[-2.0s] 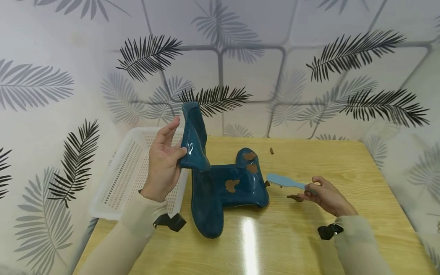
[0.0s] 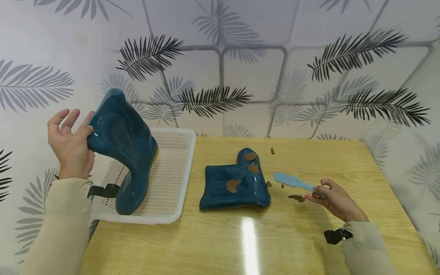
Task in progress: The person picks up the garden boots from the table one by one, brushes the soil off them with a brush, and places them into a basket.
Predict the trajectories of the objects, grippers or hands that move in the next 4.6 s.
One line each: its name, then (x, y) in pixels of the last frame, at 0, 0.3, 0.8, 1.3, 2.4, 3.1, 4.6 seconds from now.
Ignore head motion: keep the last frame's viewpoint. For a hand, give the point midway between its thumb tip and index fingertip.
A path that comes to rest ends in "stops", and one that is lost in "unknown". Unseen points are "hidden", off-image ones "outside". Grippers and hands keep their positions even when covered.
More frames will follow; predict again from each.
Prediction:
teal rubber boot: (132, 147) (136, 149) (139, 156) (136, 157) stops
left hand: (94, 120) (103, 127) (111, 131) (100, 142) (170, 157) (204, 176) (203, 181)
right hand: (310, 182) (313, 183) (316, 184) (313, 184) (305, 178) (302, 177) (300, 178)

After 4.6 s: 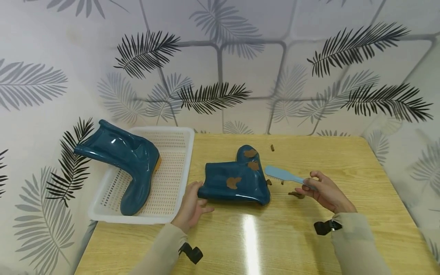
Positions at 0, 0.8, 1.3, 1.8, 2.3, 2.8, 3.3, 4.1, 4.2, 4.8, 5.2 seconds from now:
teal rubber boot with mud patches: (240, 180) (240, 175) (238, 172) (236, 167) (238, 170) (238, 169) (238, 168) (238, 170) stops
light blue brush: (289, 177) (282, 182) (292, 185) (282, 175) (254, 162) (248, 161) (258, 163) (254, 163) (250, 164) (248, 166) (252, 171)
left hand: (202, 178) (208, 159) (204, 157) (205, 149) (209, 150) (210, 148) (208, 149) (210, 149) (211, 149) (208, 151) (207, 152)
right hand: (300, 175) (295, 178) (303, 181) (293, 173) (272, 160) (265, 158) (273, 161) (267, 160) (265, 160) (266, 162) (269, 166)

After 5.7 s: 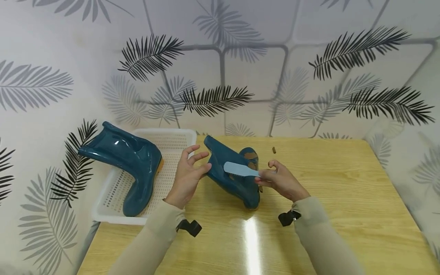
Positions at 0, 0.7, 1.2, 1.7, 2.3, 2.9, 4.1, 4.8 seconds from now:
light blue brush: (247, 171) (250, 171) (253, 170) (257, 172) (263, 171) (262, 175) (260, 179) (260, 179)
right hand: (263, 168) (263, 167) (266, 165) (266, 171) (272, 171) (271, 173) (270, 179) (270, 179)

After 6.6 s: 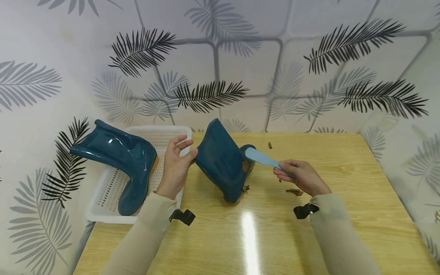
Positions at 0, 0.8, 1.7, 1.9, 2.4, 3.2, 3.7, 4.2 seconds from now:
light blue brush: (266, 160) (258, 164) (263, 171) (264, 165) (265, 172) (264, 162) (274, 169) (268, 174)
right hand: (275, 162) (267, 166) (271, 173) (273, 166) (273, 171) (272, 164) (280, 170) (276, 174)

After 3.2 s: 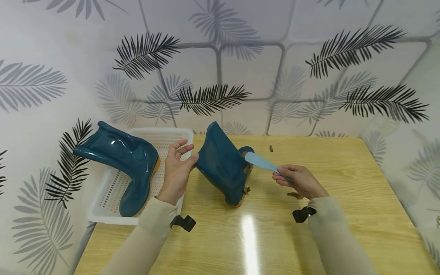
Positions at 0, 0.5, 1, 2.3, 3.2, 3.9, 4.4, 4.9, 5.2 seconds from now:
teal rubber boot with mud patches: (225, 165) (225, 165) (224, 165) (225, 162) (225, 162) (219, 164) (215, 166) stops
light blue brush: (265, 164) (275, 172) (270, 177) (267, 182) (260, 188) (281, 178) (260, 161) (259, 167) (258, 162)
left hand: (196, 147) (196, 146) (196, 147) (198, 141) (200, 142) (191, 139) (183, 146) stops
right hand: (273, 167) (281, 173) (277, 177) (274, 182) (270, 186) (288, 178) (268, 160) (266, 166) (265, 163)

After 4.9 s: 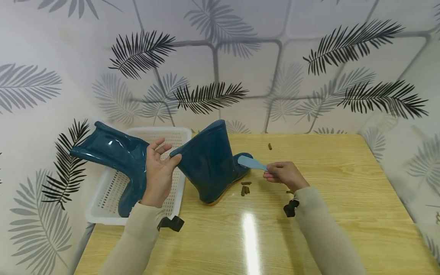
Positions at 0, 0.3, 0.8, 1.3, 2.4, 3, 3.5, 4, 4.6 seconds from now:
light blue brush: (257, 165) (257, 160) (262, 162) (259, 163) (259, 161) (255, 157) (255, 156) (257, 155) (258, 160)

